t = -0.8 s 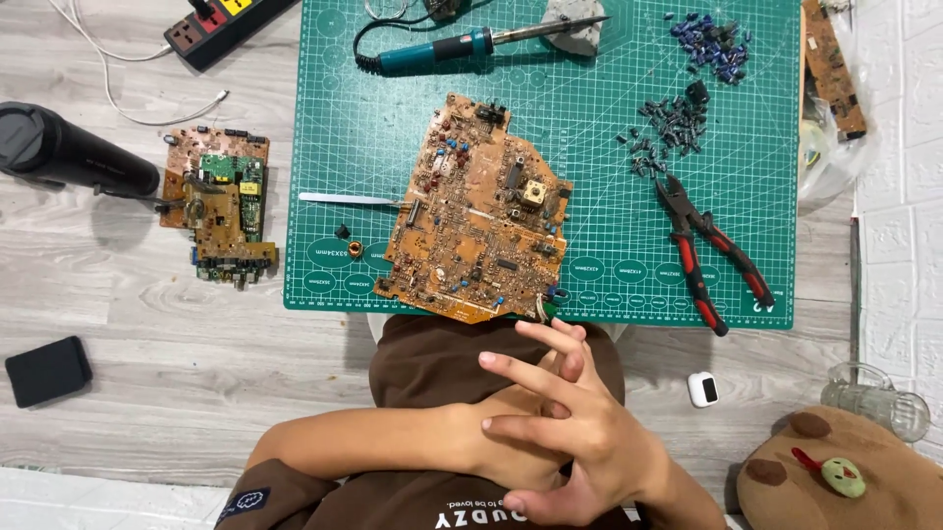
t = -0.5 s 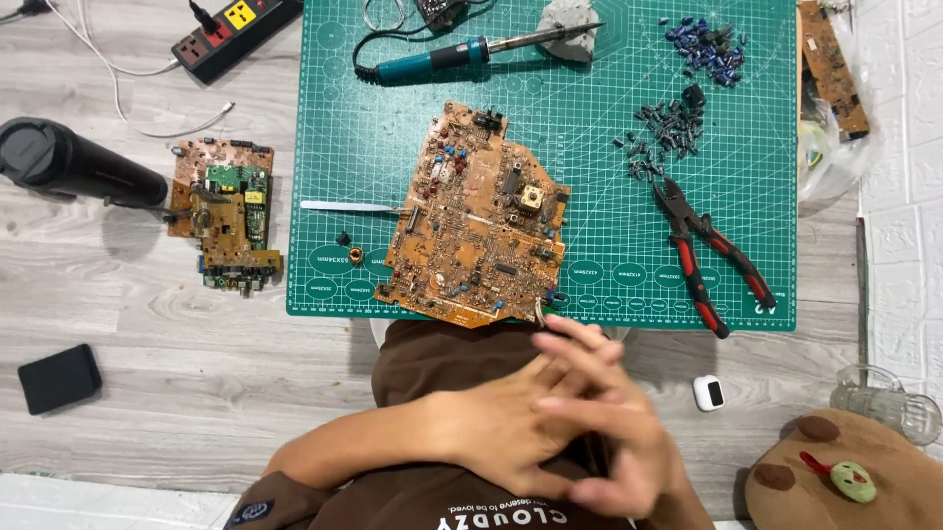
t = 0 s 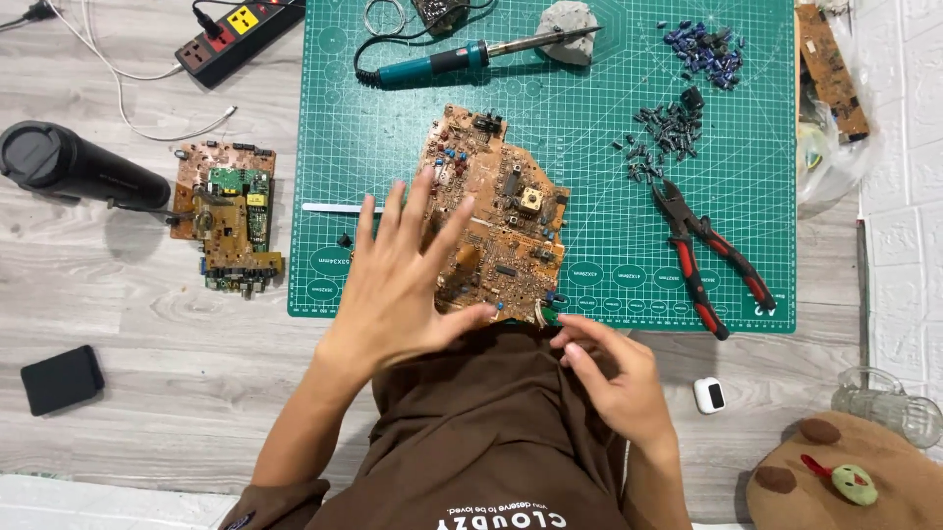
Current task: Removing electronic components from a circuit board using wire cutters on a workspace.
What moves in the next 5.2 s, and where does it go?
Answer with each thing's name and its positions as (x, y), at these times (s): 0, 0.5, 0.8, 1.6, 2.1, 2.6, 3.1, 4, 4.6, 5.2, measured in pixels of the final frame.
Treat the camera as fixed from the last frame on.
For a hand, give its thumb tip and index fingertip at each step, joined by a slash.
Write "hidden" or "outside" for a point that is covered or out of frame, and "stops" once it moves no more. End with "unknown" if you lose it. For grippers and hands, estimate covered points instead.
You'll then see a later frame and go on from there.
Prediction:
large brown circuit board: (483, 224) (494, 225) (524, 226) (559, 209) (152, 307) (196, 259) (222, 260) stops
narrow rectangular brown circuit board: (831, 72) (831, 72) (831, 72) (831, 72) (831, 72) (831, 72) (831, 72) (831, 72) (808, 203) (920, 169)
translucent plastic bag of scrap parts: (830, 159) (830, 159) (830, 159) (830, 159) (830, 159) (830, 159) (824, 156) (804, 288) (794, 290) (817, 247)
left hand: (498, 310)/(468, 197) (471, 199)/(437, 140) (512, 184)/(471, 114) (440, 179)/(442, 115) (21, 321)/outside (110, 257)/(81, 245) (183, 248)/(139, 233) (176, 255)/(160, 225) (207, 246)/(198, 217) (213, 247)/(204, 215)
right hand: (569, 355)/(560, 318) (560, 330)/(569, 307) (596, 340)/(612, 312) (619, 366)/(636, 342) (387, 371)/(364, 358) (678, 352)/(667, 332) (779, 183)/(809, 167) (852, 277)/(871, 270) (773, 262)/(829, 260) (878, 247)/(849, 237)

